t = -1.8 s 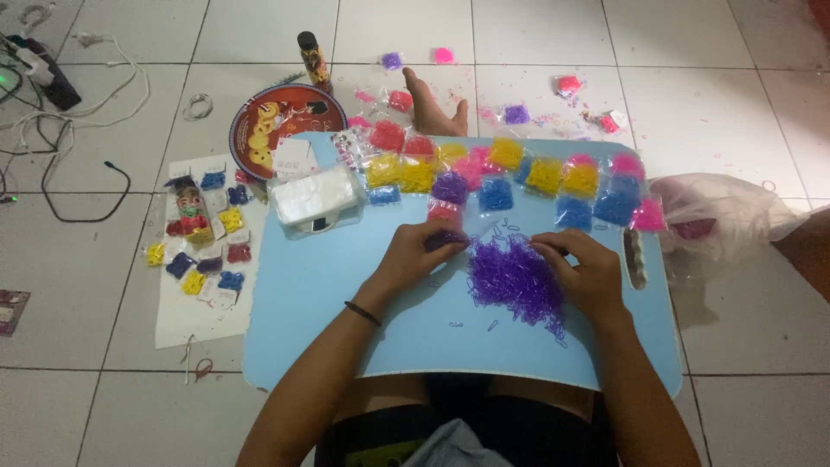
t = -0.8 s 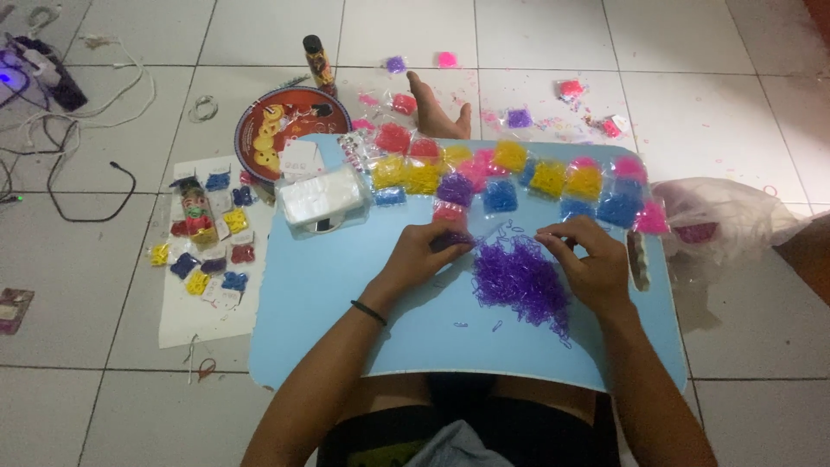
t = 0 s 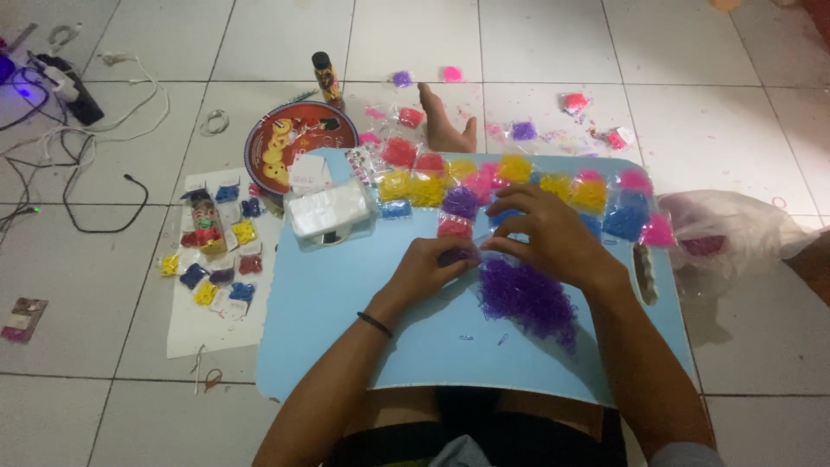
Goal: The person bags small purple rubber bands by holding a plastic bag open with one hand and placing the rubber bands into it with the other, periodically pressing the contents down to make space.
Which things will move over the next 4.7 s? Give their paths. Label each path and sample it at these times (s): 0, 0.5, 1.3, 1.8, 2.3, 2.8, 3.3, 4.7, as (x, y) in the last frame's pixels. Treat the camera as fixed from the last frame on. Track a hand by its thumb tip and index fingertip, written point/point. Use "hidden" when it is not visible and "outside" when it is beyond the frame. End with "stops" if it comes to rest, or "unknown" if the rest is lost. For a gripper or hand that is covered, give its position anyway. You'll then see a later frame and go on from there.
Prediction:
right hand: (487, 241)/(498, 242) (487, 236)/(483, 236) (513, 227)/(498, 218) (490, 236)/(489, 248) (524, 224)/(521, 217) (525, 268)/(525, 268) (544, 247)/(532, 240) (492, 232)/(483, 229)

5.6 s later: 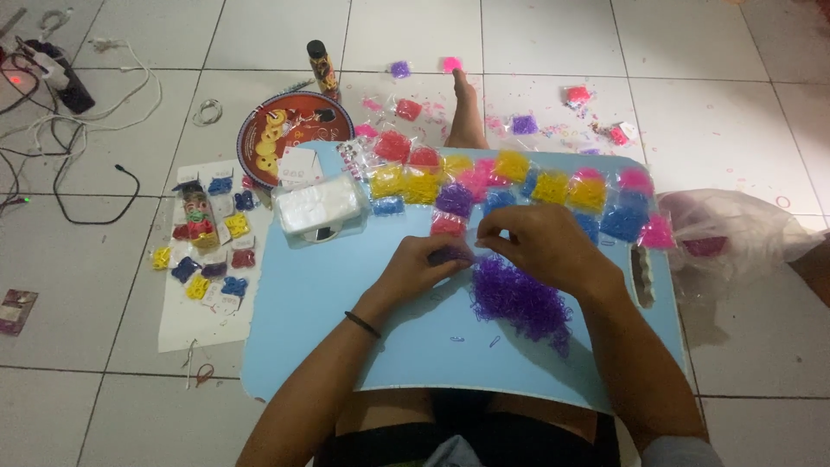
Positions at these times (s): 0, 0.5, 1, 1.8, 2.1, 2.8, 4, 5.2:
right hand: (489, 237)/(477, 232) (493, 237)/(480, 231) (517, 217)/(511, 214) (526, 236)/(511, 234) (507, 217)/(496, 211) (490, 234)/(476, 227) (490, 231)/(479, 230) (513, 289)/(514, 277)

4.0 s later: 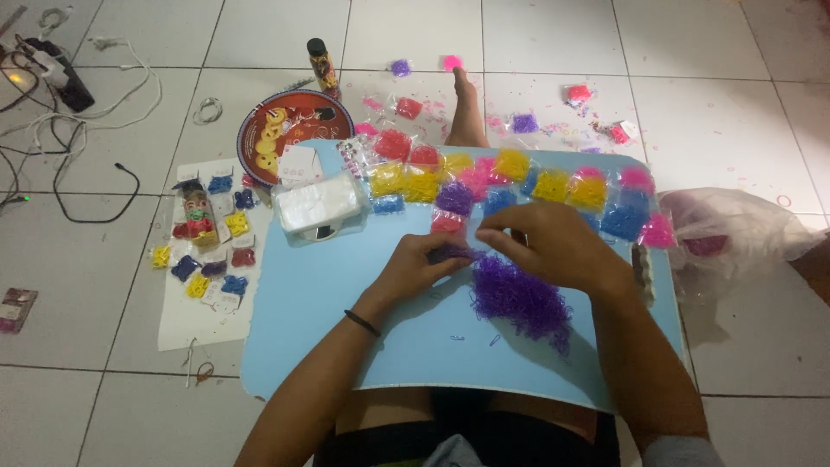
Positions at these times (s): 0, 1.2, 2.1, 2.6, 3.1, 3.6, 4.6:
right hand: (489, 229)/(479, 229) (512, 287)/(514, 276) (528, 259)/(517, 253) (525, 253)/(513, 244) (512, 228)/(500, 217) (488, 226)/(477, 218) (491, 235)/(479, 227)

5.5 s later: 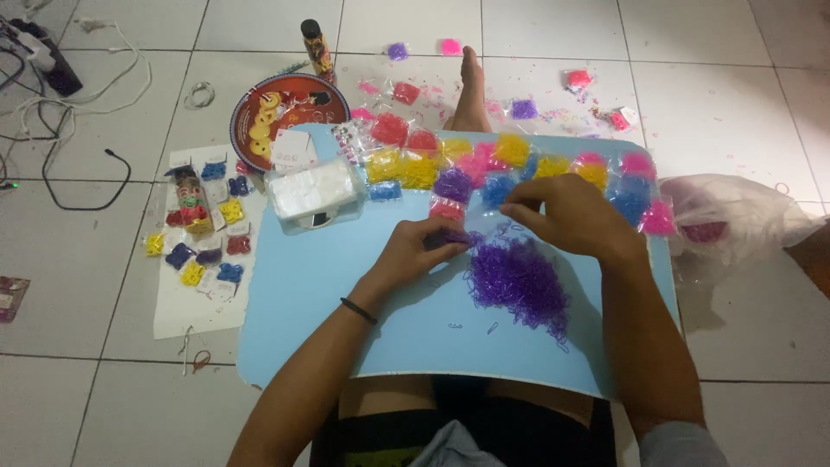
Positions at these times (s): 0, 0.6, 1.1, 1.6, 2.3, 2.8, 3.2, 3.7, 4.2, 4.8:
left hand: (462, 249)/(467, 235) (465, 250)/(469, 231) (463, 248)/(465, 238) (460, 254)/(465, 238) (464, 251)/(469, 243) (462, 253)/(466, 247) (462, 257)/(466, 249) stops
right hand: (512, 206)/(504, 202) (502, 217)/(485, 207) (472, 243)/(476, 240) (457, 252)/(456, 239) (458, 255)/(470, 246) (455, 254)/(476, 243) (453, 275)/(455, 254) (452, 268)/(472, 258) (452, 261)/(455, 248) (450, 267)/(460, 250)

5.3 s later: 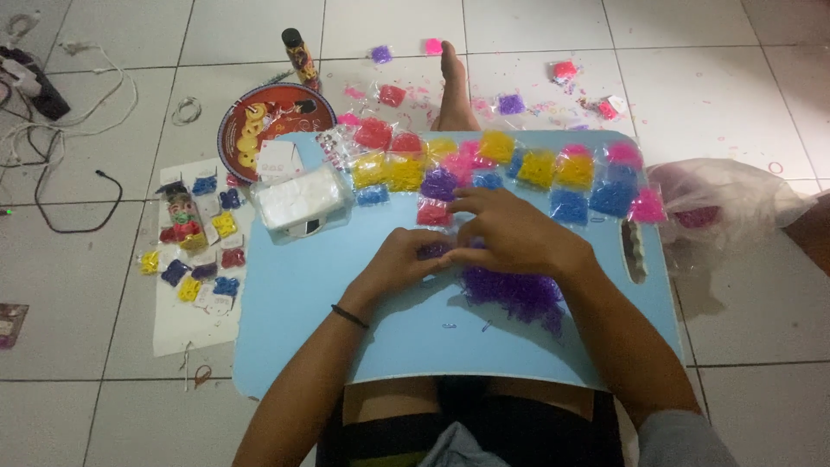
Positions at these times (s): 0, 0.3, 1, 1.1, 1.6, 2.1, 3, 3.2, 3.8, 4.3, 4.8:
right hand: (447, 259)/(465, 256) (448, 260)/(465, 257) (442, 263)/(442, 248) (445, 270)/(456, 258) (439, 272)/(444, 257) (443, 263)/(439, 247) (452, 242)/(469, 246) (452, 252)/(464, 252) (458, 251)/(461, 246) (462, 248)/(459, 248) (454, 237)/(458, 237)

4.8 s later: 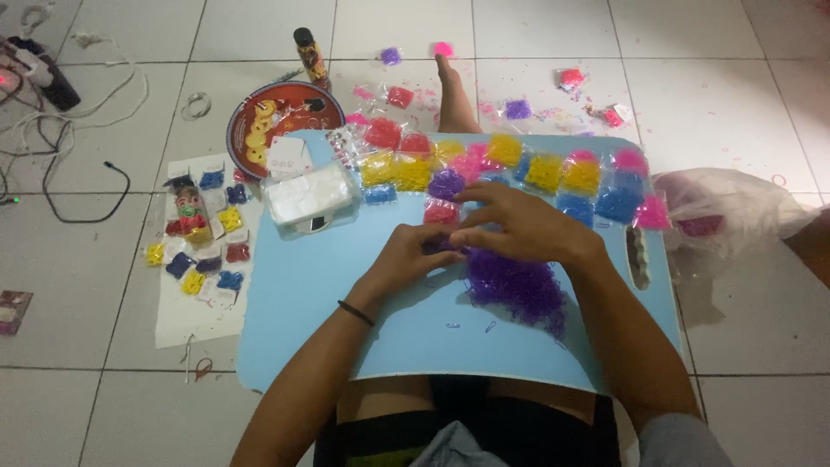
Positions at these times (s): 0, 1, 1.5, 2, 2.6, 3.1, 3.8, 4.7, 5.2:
pile of small purple rubber bands: (515, 283) (515, 283) (489, 274) (487, 274) (493, 281) stops
left hand: (457, 261)/(460, 247) (448, 260)/(451, 246) stops
right hand: (458, 238)/(461, 237) (518, 338)/(568, 294) (503, 280)/(545, 223) (491, 267)/(501, 228) (581, 253)/(581, 232) (588, 256)/(599, 234) (567, 265)/(581, 241) (511, 316)/(531, 278) (514, 315)/(521, 312)

